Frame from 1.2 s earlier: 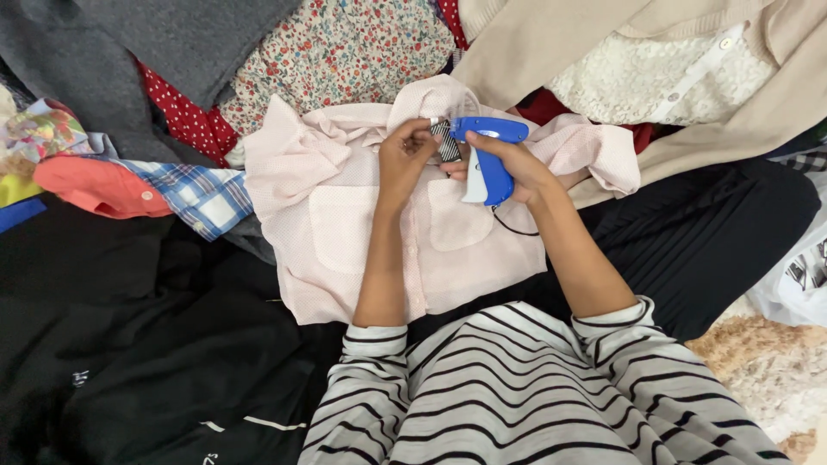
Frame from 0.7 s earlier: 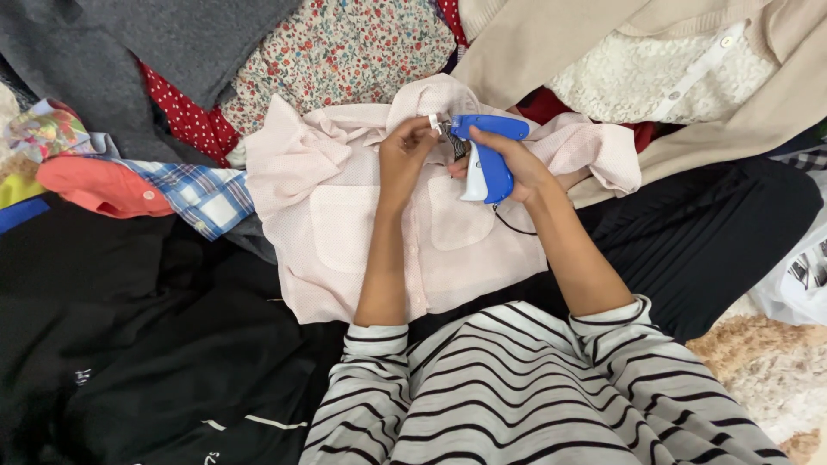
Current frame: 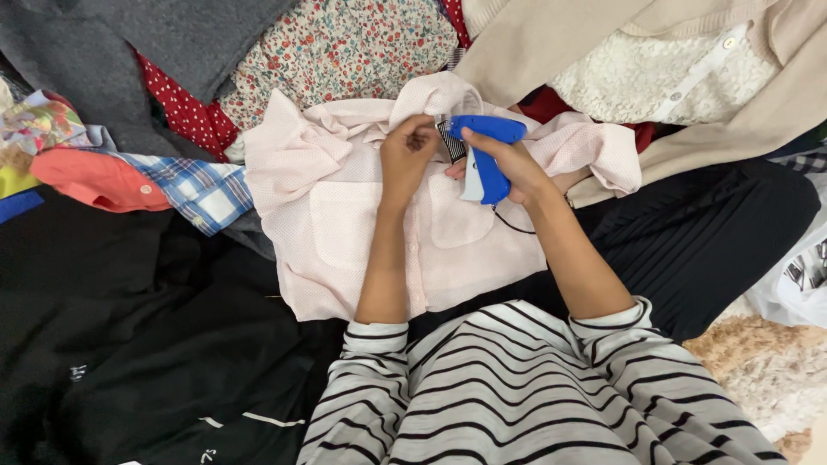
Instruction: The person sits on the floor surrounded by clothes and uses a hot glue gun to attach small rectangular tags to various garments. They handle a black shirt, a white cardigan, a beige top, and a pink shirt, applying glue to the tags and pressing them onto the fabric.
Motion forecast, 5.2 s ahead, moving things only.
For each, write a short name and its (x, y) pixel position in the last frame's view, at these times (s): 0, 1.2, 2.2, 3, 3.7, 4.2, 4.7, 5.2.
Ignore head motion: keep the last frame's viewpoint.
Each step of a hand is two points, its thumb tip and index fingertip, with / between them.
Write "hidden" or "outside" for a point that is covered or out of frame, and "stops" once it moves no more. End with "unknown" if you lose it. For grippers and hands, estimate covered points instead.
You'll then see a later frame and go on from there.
blue and white tagging gun: (487, 151) (447, 133) (457, 176) (482, 148) (484, 156) (598, 143) (650, 127) (654, 139)
black and white striped tag: (450, 139) hidden (432, 125) (436, 134) (437, 141) (434, 136) (442, 142) (449, 149)
left hand: (437, 135)/(434, 119) (421, 127)/(420, 120) (410, 117)/(406, 108) (418, 115)/(411, 102) (417, 116)/(403, 93) (415, 117)/(401, 94) (417, 127)/(406, 101) (287, 201)/(262, 196)
right hand: (458, 131)/(464, 145) (424, 136)/(444, 138) (441, 180)/(450, 175) (458, 155)/(472, 148) (462, 166)/(474, 159) (576, 164)/(616, 141) (621, 154)/(694, 122) (526, 188)/(546, 193)

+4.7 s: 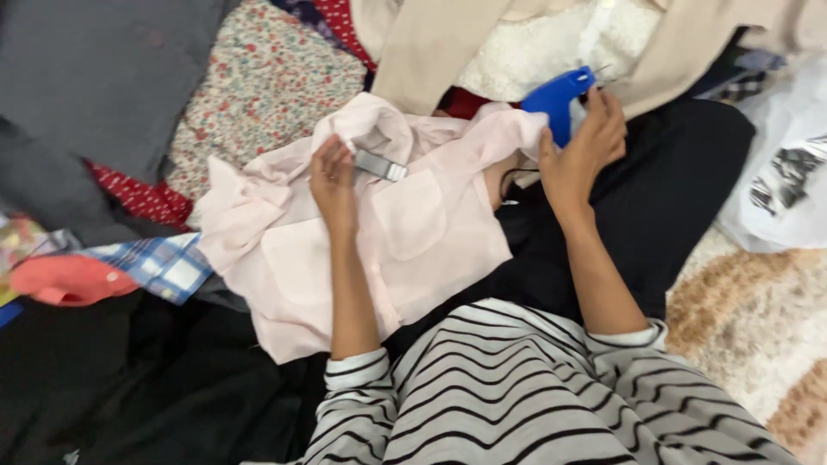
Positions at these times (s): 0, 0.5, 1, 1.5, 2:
pale pink shirt: (367, 227) (361, 234) (363, 234) (433, 241) (598, 109)
left hand: (349, 158)/(332, 138) (243, 258)/(219, 259) (244, 250)/(250, 258) (190, 251)/(205, 217) outside
right hand: (543, 134)/(592, 90) (467, 188)/(489, 187) (459, 179)/(445, 184) (646, 190)/(638, 169) outside

